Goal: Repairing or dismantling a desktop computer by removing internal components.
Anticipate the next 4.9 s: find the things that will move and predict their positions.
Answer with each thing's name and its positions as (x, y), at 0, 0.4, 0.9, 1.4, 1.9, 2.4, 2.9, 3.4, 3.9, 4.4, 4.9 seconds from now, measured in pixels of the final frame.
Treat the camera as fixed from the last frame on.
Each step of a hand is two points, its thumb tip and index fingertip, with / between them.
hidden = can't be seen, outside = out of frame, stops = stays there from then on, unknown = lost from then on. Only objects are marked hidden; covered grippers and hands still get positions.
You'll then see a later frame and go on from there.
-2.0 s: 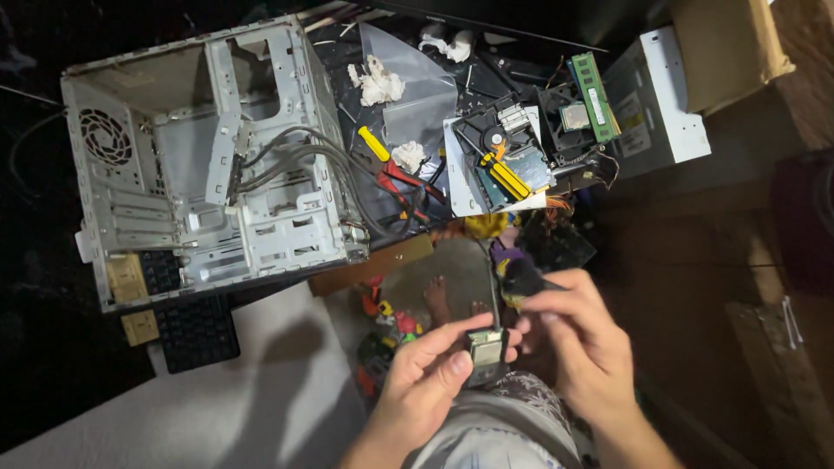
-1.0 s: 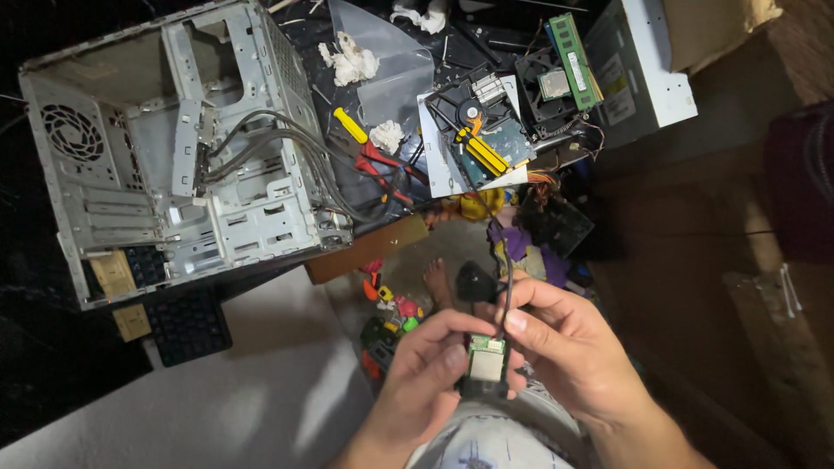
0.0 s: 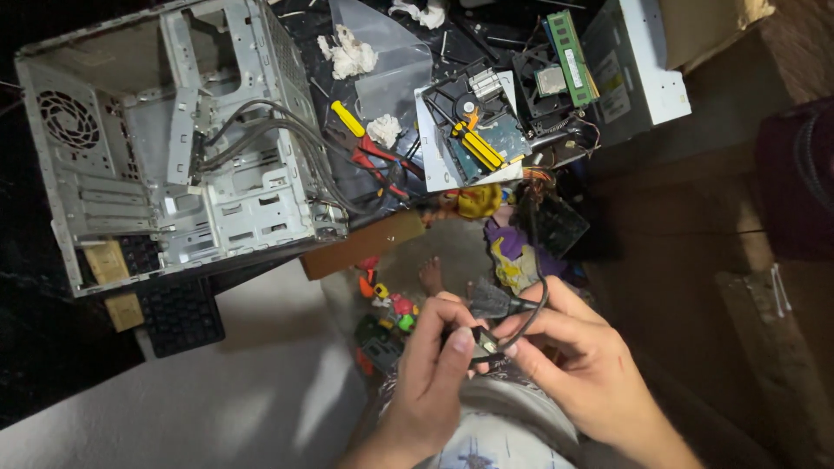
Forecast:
small black card reader module with cable: (482, 345) (488, 353) (486, 351) (488, 326) (480, 321) (475, 314) (475, 310) (476, 310) (477, 312) (466, 300) (455, 298)
small black cleaning brush: (500, 302) (518, 312) (567, 311) (502, 342) (510, 338) (495, 315) (504, 312) (506, 311) (504, 318) hidden hidden
left hand: (464, 331)/(473, 330) (465, 323)/(482, 329) (453, 343)/(476, 334) (467, 315)/(473, 315) (470, 313)/(468, 312) (462, 311)/(465, 311) (465, 300)/(460, 303) (469, 295)/(465, 299) (470, 296)/(464, 301) (463, 288)/(455, 295) (442, 286)/(439, 286)
right hand: (515, 348)/(502, 335) (522, 366)/(511, 351) (591, 359)/(566, 336) (512, 364)/(504, 331) (498, 339)/(500, 321) (485, 327)/(490, 308) (499, 317)/(505, 303) (499, 315)/(503, 303) (493, 320)/(499, 308) (502, 337)/(500, 324) (499, 343)/(499, 331)

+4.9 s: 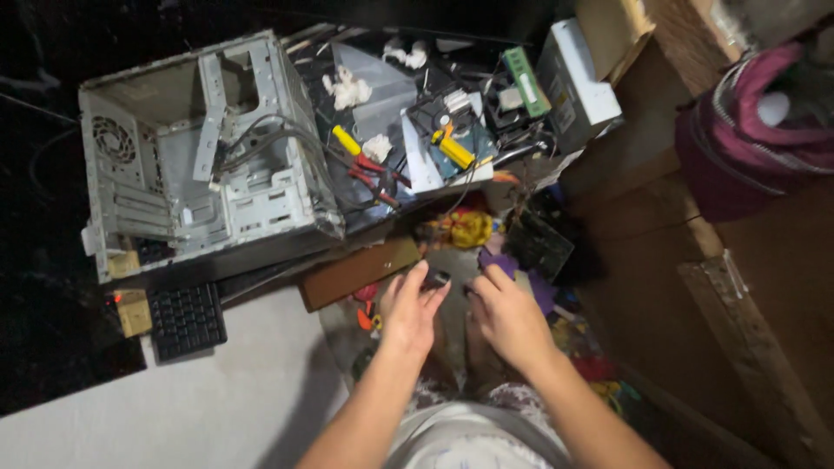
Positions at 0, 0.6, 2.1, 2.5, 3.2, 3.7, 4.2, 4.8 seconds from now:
small black card reader module with cable: (434, 279) (425, 283) (412, 247) (412, 264) (406, 254) (400, 267) (390, 273) (377, 259)
small black cleaning brush: hidden (477, 280) hidden hidden (458, 231) (433, 256) (454, 231) (481, 272)
left hand: (422, 267)/(419, 270) (409, 272)/(418, 265) (392, 239)/(405, 230) (399, 240)/(401, 231) (383, 252)/(398, 246) (373, 265)/(390, 262) (358, 272)/(380, 261) (339, 232)/(358, 219)
right hand: (468, 302)/(467, 290) (478, 293)/(483, 280) (437, 243)/(433, 221) (418, 260)/(414, 245) (465, 260)/(455, 234) (429, 265)/(434, 243) (461, 256)/(454, 232) (490, 273)/(497, 267)

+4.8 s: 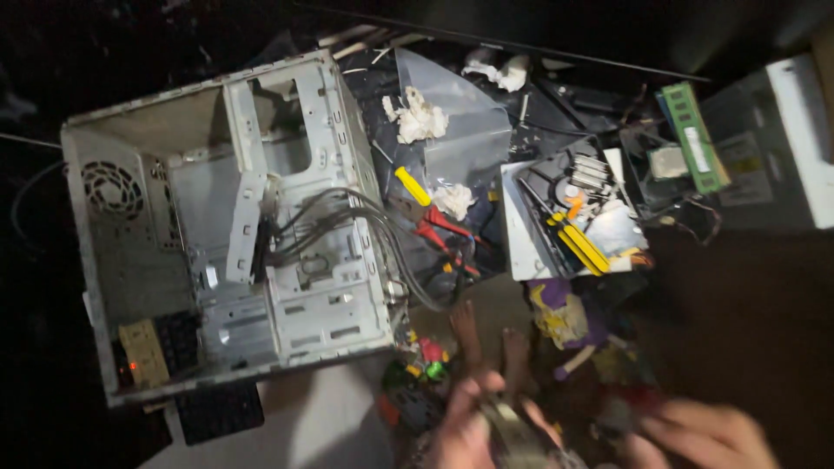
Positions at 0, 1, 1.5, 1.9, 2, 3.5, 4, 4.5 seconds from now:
small black card reader module with cable: (511, 430) (505, 359) (506, 370) (508, 370) (515, 369) (366, 291) (330, 276) (332, 269)
small black cleaning brush: (623, 419) hidden hidden (605, 330) (595, 326) hidden hidden hidden
screwdriver with plain yellow handle: (409, 182) (409, 182) (409, 182) (409, 182) (409, 182) (409, 182) (397, 176) (444, 162)
left hand: (454, 379)/(470, 347) (476, 353)/(471, 334) (476, 358)/(473, 337) (475, 354)/(505, 326) (482, 355)/(512, 326) (337, 293)/(357, 264) (297, 285)/(317, 255) (299, 271)/(320, 248)
right hand: (635, 423)/(652, 426) (550, 420)/(549, 400) (580, 420)/(572, 394) (596, 346)/(619, 295) (595, 324)/(620, 274) (515, 286)/(516, 261) (409, 190)/(414, 183) (439, 176)/(447, 155)

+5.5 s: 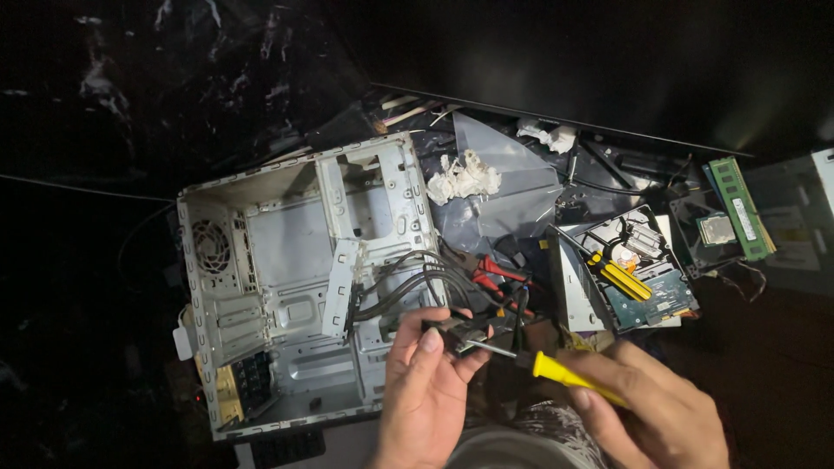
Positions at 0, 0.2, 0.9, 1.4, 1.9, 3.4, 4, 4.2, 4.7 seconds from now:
small black card reader module with cable: (459, 335) (462, 332) (451, 331) (471, 341) (471, 347) (484, 382) (497, 399) (498, 402) (479, 401)
screwdriver with plain yellow handle: (553, 370) (551, 360) (569, 404) (554, 369) (551, 388) (596, 449) outside (659, 464) (606, 461)
left hand: (432, 337)/(442, 315) (437, 336)/(443, 314) (417, 333)/(433, 315) (442, 346)/(447, 328) (442, 349)/(447, 331) (447, 382)/(461, 363) (461, 390)/(481, 371) (457, 396)/(477, 379) (440, 396)/(457, 378)
right hand: (576, 392)/(569, 358) (569, 381)/(564, 338) (595, 421)/(593, 392) (576, 394)/(569, 363) (573, 416)/(570, 381) (624, 466)/(619, 442) outside/(642, 452) outside/(678, 448) outside/(634, 448)

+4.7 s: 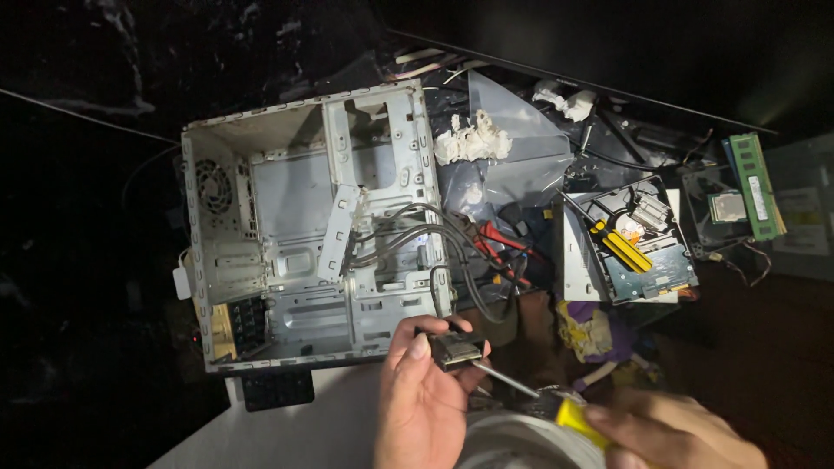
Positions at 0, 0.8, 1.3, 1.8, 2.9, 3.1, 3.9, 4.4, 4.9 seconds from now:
small black card reader module with cable: (456, 350) (447, 343) (449, 343) (444, 349) (437, 303) (411, 307) (352, 325) (354, 324) (427, 298)
screwdriver with plain yellow handle: (575, 418) (526, 392) (534, 388) (621, 409) (528, 243) (483, 213) (459, 195) stops
left hand: (418, 342)/(436, 328) (417, 335)/(430, 322) (419, 336)/(430, 321) (410, 342)/(427, 330) (438, 303)/(429, 286) (385, 311)/(393, 294) (321, 325)/(341, 308) (318, 321)/(338, 306) (437, 324)/(380, 247)
right hand: (603, 438)/(604, 410) (552, 415)/(551, 397) (558, 410)/(556, 384) (661, 420)/(657, 401) (540, 264)/(533, 232) (490, 242)/(487, 207) (368, 350)/(363, 296) (370, 345)/(368, 305) (442, 325)/(444, 251)

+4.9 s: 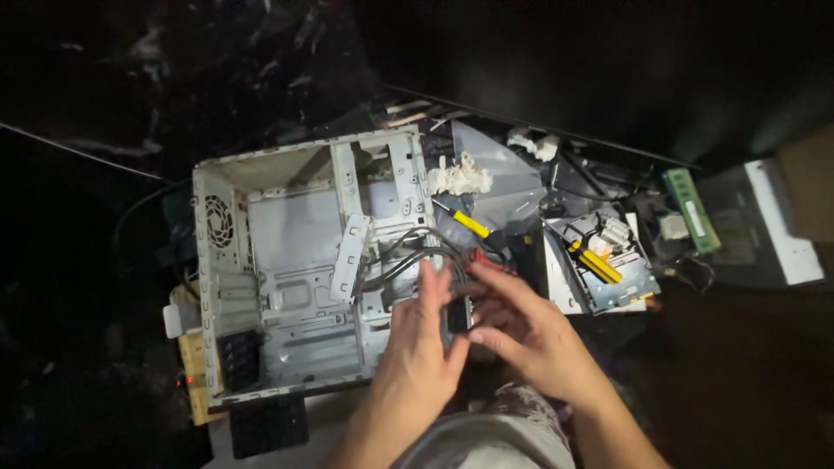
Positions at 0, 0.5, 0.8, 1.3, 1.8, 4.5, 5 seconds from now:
small black card reader module with cable: (459, 314) (458, 301) (517, 283) (541, 251) (478, 257) (488, 246) (480, 225)
left hand: (466, 340)/(421, 265) (349, 258)/(411, 209) (349, 269)/(407, 218) (349, 278)/(393, 225) (376, 282)/(414, 228) (499, 256)/(494, 223) (487, 236)/(484, 203)
right hand: (475, 338)/(471, 270) (455, 322)/(450, 277) (505, 305)/(528, 260) (534, 275)/(548, 237) (501, 255)/(471, 241) unknown

